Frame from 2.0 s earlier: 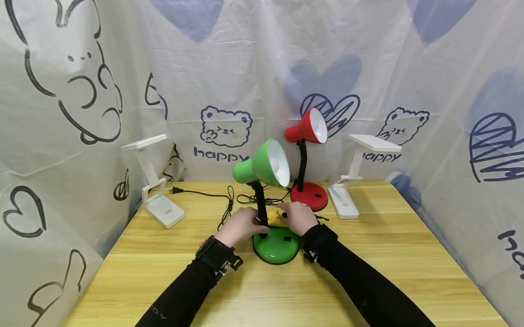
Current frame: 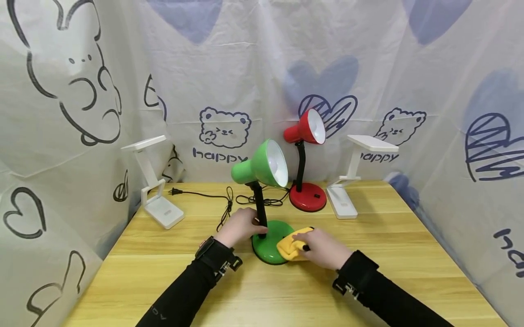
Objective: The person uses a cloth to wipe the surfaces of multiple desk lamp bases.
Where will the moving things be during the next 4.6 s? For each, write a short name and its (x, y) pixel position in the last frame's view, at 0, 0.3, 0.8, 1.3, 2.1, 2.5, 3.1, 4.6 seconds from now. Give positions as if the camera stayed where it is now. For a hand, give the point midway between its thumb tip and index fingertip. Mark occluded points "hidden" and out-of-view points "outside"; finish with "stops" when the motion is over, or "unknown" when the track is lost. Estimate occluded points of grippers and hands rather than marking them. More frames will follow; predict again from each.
yellow cloth with black trim: (292, 243) (290, 229) (269, 216) (275, 219) (268, 246) (270, 244) (280, 240) (271, 217)
right hand: (291, 246) (292, 229) (260, 216) (274, 221) (254, 269) (256, 270) (279, 251) (270, 217)

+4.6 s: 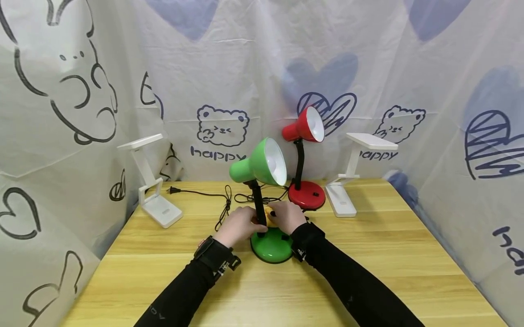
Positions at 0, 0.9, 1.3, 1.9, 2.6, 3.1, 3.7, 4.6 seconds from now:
yellow cloth with black trim: (269, 216) (287, 240) (266, 249) (268, 247) (277, 218) (279, 214) (277, 244) (278, 230)
right hand: (269, 216) (287, 246) (259, 269) (265, 254) (283, 219) (269, 228) (266, 268) (276, 239)

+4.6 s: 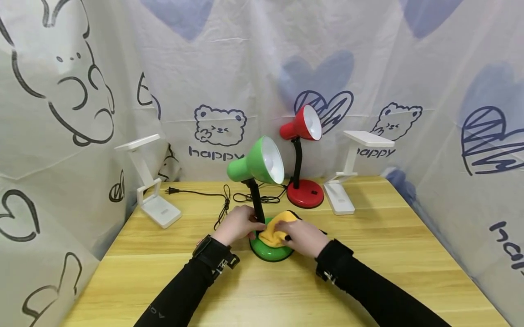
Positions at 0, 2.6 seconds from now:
green desk lamp: (255, 191) (254, 160)
left hand: (262, 226) (264, 212)

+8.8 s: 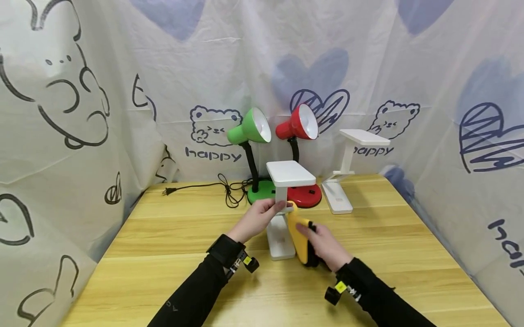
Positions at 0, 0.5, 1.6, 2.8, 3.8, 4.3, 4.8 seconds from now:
yellow cloth with black trim: (300, 235) (282, 239) (277, 228) (283, 252) (271, 230) (274, 231) (280, 249)
right hand: (297, 230) (276, 256) (264, 234) (278, 272) (272, 231) (269, 239) (280, 265)

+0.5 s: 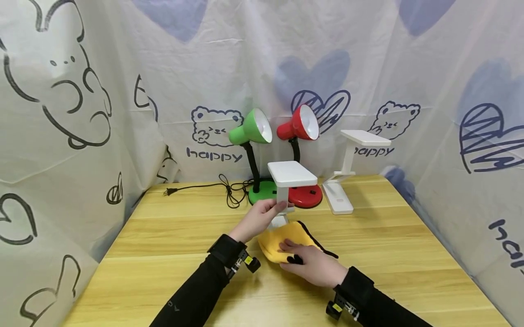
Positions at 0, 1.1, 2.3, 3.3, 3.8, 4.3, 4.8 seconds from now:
yellow cloth with black trim: (283, 239) (278, 228) (284, 252) (272, 230) (275, 231) (281, 249) (271, 240)
right hand: (277, 256) (265, 234) (279, 272) (273, 231) (270, 239) (281, 265) (271, 246)

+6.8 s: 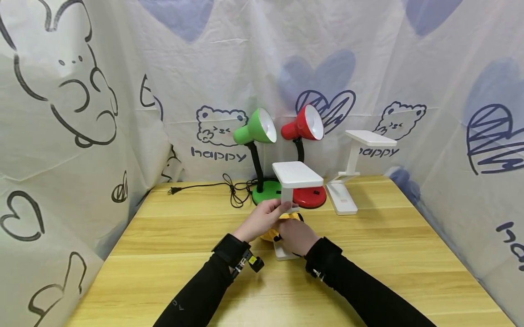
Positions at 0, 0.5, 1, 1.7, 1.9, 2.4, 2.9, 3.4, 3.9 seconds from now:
yellow cloth with black trim: (275, 230) (277, 235) (281, 247) (279, 228) (281, 234) (326, 235) (302, 223) (309, 243) (306, 237)
right hand: (276, 233) (274, 248) (282, 257) (276, 232) (282, 245) (322, 225) (297, 211) (307, 234) (305, 228)

